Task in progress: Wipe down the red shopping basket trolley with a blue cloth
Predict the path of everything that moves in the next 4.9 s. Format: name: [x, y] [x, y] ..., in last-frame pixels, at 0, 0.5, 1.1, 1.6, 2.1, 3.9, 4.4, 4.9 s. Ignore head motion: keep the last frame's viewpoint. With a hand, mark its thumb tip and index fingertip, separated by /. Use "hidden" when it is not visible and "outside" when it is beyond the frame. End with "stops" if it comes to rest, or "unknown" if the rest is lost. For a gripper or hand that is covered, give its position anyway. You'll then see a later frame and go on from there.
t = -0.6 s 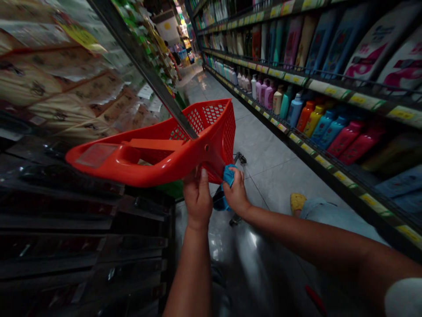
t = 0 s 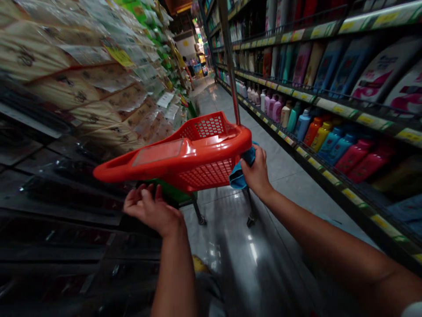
red shopping basket trolley: [194, 157] [197, 153] [191, 155] [191, 166] [196, 165] hidden [214, 163] [215, 163]
blue cloth: [241, 170] [242, 159] [242, 157] [235, 130] [203, 161] [226, 191] [221, 194] [215, 198]
left hand: [149, 190]/[136, 190] [146, 175]/[111, 171] [134, 180]/[113, 176] [146, 188]/[129, 192] [167, 186]/[151, 186] unknown
right hand: [244, 162]/[248, 149] [244, 148]/[247, 135] [247, 140]/[257, 129] [232, 140]/[227, 133] [202, 172]/[194, 159] [224, 186]/[220, 178] [223, 194]/[218, 190] [216, 202]/[212, 200]

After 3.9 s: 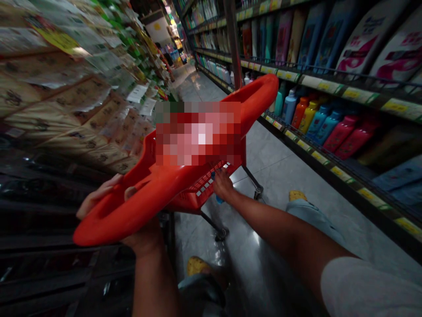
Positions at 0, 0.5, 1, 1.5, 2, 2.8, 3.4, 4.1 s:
red shopping basket trolley: hidden [190, 164] [191, 165] [186, 166] [190, 163] [177, 160] [175, 172] [186, 199]
blue cloth: [217, 187] [212, 191] [206, 196] [206, 218] [193, 236] [296, 63] [302, 77] hidden
right hand: [214, 182]/[209, 175] [214, 190]/[208, 187] [207, 200]/[203, 199] [204, 206]/[193, 194] [192, 218]/[184, 203] [295, 85]/[276, 57] [302, 90]/[282, 85] unknown

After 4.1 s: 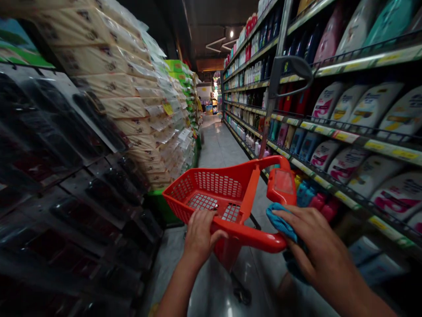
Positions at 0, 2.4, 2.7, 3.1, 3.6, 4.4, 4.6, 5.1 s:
red shopping basket trolley: [223, 203] [216, 197] [218, 196] [219, 195] [220, 195] [220, 193] stops
blue cloth: [282, 223] [262, 215] [264, 204] [263, 202] [259, 204] [248, 216] [245, 223] [233, 216]
left hand: [226, 235]/[216, 213] [215, 224]/[211, 227] unknown
right hand: [286, 228]/[274, 210] [268, 204]/[271, 199] [269, 198]/[273, 193] [267, 199]/[271, 193] [260, 200]/[262, 192] [249, 219]/[250, 208] [250, 218]/[254, 212] [238, 215]/[242, 205]

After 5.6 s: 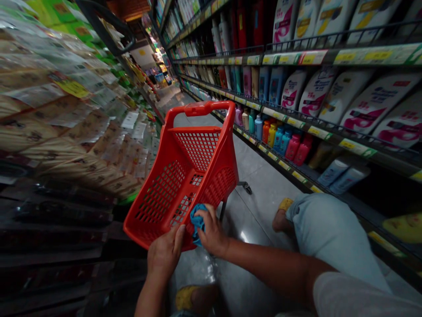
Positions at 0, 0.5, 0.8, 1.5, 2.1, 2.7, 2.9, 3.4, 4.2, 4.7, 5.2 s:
red shopping basket trolley: [188, 178] [187, 178] [189, 174] [191, 175] [191, 172] [188, 174] [187, 170] [187, 168] [186, 169] [190, 169] [186, 176]
blue cloth: [198, 220] [204, 220] [197, 223] [211, 227] [199, 239] [230, 224] [224, 213] [229, 205] [228, 206] [237, 209] [247, 210]
left hand: [180, 228]/[182, 228] [182, 225]/[183, 229] [181, 223]/[184, 225] [185, 217]/[187, 221] [181, 237]/[176, 236] [191, 220]/[188, 224] [196, 217]/[194, 222] [199, 214]/[196, 222] [208, 216]/[206, 213] [228, 210]/[225, 211] [210, 198]/[205, 196]
right hand: [203, 215]/[198, 203] [211, 209]/[210, 200] [203, 218]/[202, 206] [212, 219]/[213, 210] [205, 232]/[204, 219] [232, 212]/[232, 202] [230, 208]/[234, 196] [233, 201]/[238, 188] [233, 199]/[238, 187] [238, 205]/[243, 194] [248, 202]/[249, 191]

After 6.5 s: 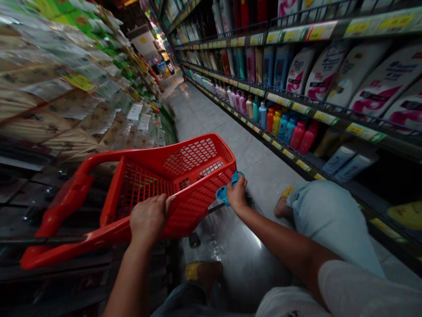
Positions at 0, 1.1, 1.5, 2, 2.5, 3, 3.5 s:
red shopping basket trolley: [158, 189] [164, 188] [167, 185] [166, 188] [175, 188] [180, 186] hidden
blue cloth: [228, 189] [215, 191] [209, 190] [209, 196] [225, 197] [221, 194] [207, 195]
left hand: [168, 199]/[164, 206] [185, 187]/[178, 196] [186, 188]/[180, 193] [165, 200]/[157, 208] [184, 202]/[175, 212] [195, 194]/[187, 204] unknown
right hand: [230, 183]/[236, 172] [218, 192]/[219, 180] [211, 192]/[212, 181] [210, 196]/[209, 184] [223, 199]/[223, 188] [220, 203]/[219, 190] [210, 202]/[204, 189]

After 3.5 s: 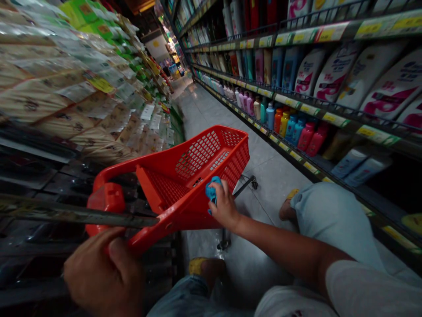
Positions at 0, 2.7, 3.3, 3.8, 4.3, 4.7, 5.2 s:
red shopping basket trolley: hidden [175, 182] [167, 186] [168, 188] [170, 191] [171, 193] [174, 193]
blue cloth: [212, 191] [225, 193] [223, 193] [217, 195] [219, 215] [216, 202] [218, 188]
right hand: [215, 199]/[210, 185] [224, 198]/[222, 184] [223, 191]/[218, 174] [229, 201]/[210, 200] [238, 220]/[215, 226] [231, 206]/[208, 204] [229, 197]/[209, 192]

